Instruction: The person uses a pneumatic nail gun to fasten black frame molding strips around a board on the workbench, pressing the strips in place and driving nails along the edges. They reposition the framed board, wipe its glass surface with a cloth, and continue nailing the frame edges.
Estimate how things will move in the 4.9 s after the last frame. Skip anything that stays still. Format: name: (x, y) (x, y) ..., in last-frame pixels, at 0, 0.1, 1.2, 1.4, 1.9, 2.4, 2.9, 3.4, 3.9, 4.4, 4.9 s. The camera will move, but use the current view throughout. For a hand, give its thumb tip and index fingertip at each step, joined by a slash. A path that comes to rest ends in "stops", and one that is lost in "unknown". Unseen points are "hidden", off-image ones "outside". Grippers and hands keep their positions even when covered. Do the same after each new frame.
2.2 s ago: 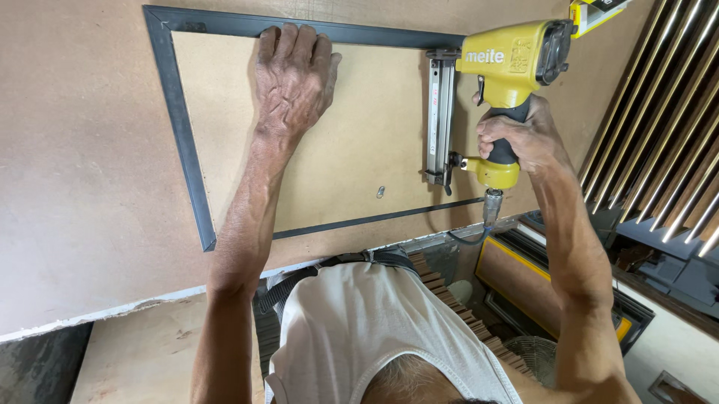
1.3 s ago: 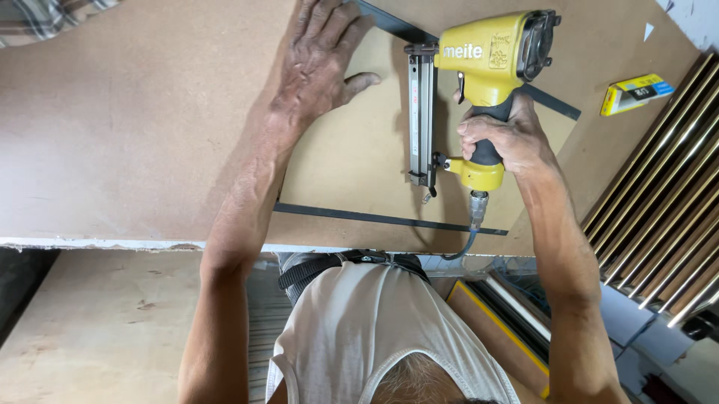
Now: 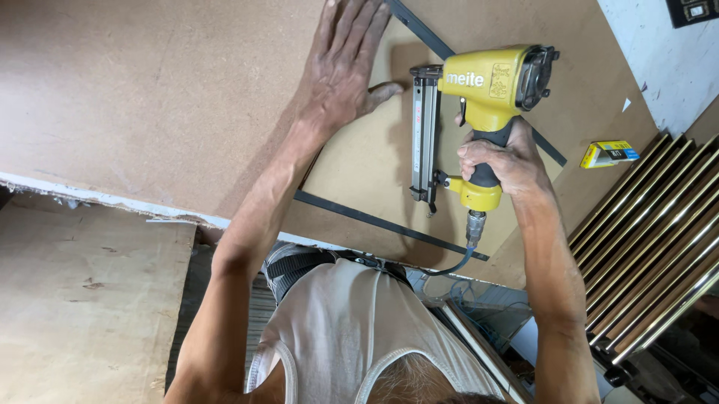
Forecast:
yellow pneumatic nail gun: (481, 118) (466, 114) (412, 165) (384, 193) (381, 195) (410, 250) (408, 250) (418, 295) (453, 283) (464, 282) (501, 301)
left hand: (403, 96)/(383, 20) (387, 102)/(362, 43) (343, 165)/(328, 128) (335, 170)/(320, 140) (341, 165)/(330, 136) (338, 196)/(360, 162) (331, 191)/(348, 162) (380, 219)/(431, 188) (380, 227)/(430, 192) (378, 229)/(435, 194) (421, 245)/(464, 218)
right hand: (464, 152)/(461, 122) (453, 151)/(450, 120) (419, 194)/(413, 162) (398, 216)/(393, 182) (397, 217)/(395, 185) (407, 272)/(406, 243) (404, 278)/(404, 258) (413, 315)/(415, 299) (430, 307)/(433, 291) (439, 306)/(442, 286) (473, 316)/(478, 301)

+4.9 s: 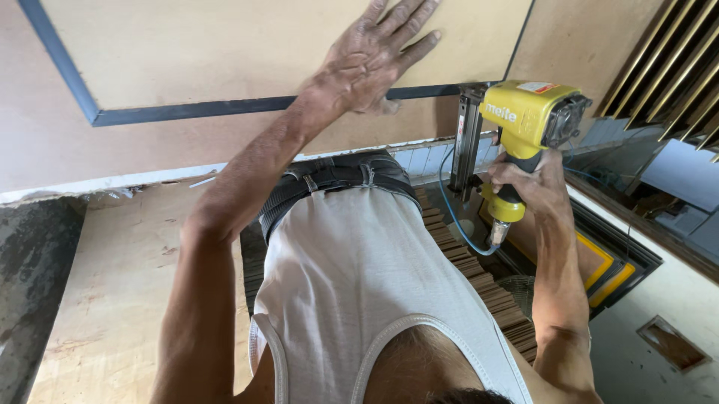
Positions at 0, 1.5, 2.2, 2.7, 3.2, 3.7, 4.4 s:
yellow pneumatic nail gun: (517, 137) (515, 133) (563, 11) outside stops
framed calligraphy picture with backing board: (286, 39) (286, 39) (286, 39) outside (441, 44) outside outside
left hand: (393, 102)/(434, 29) (402, 96)/(440, 41) outside outside (224, 52)/(235, 40) outside outside
right hand: (491, 171)/(495, 148) (491, 170)/(495, 142) (559, 21)/outside (568, 1)/outside (543, 201)/(531, 199) (675, 235)/(695, 219) outside

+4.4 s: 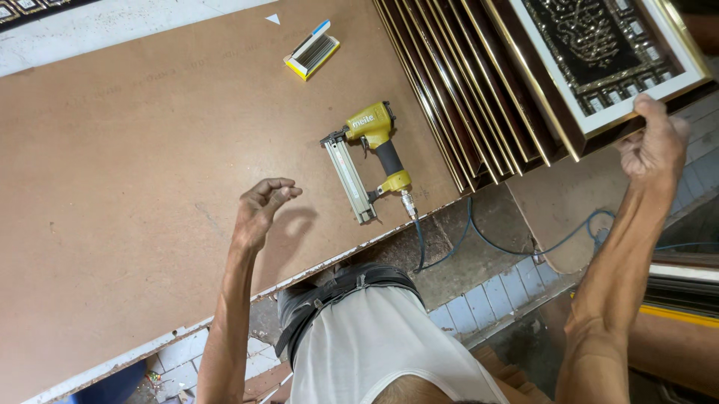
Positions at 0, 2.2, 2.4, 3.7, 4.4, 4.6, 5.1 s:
black frame with glass and white liner: hidden outside outside (138, 234) stops
plaid cloth: outside outside outside (184, 249) (253, 210) (142, 266) (258, 204)
left hand: (288, 189)/(292, 183) outside outside (142, 296)/(142, 280) (9, 258)/(3, 245) (12, 262)/(7, 248) (11, 265)/(12, 246)

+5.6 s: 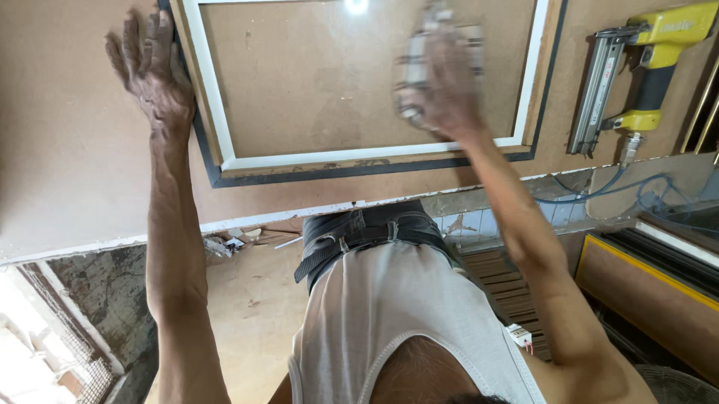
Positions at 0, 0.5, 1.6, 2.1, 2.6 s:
plaid cloth: (438, 67) (490, 65) (492, 57) stops
left hand: (177, 40)/(169, 14) (365, 112)/(330, 63) (427, 86)/(411, 7) (380, 62)/(320, 15) (328, 129)/(311, 58)
right hand: (395, 96)/(416, 40) (460, 92)/(489, 39) (472, 77)/(495, 28) (468, 78)/(492, 31) (465, 74)/(489, 25)

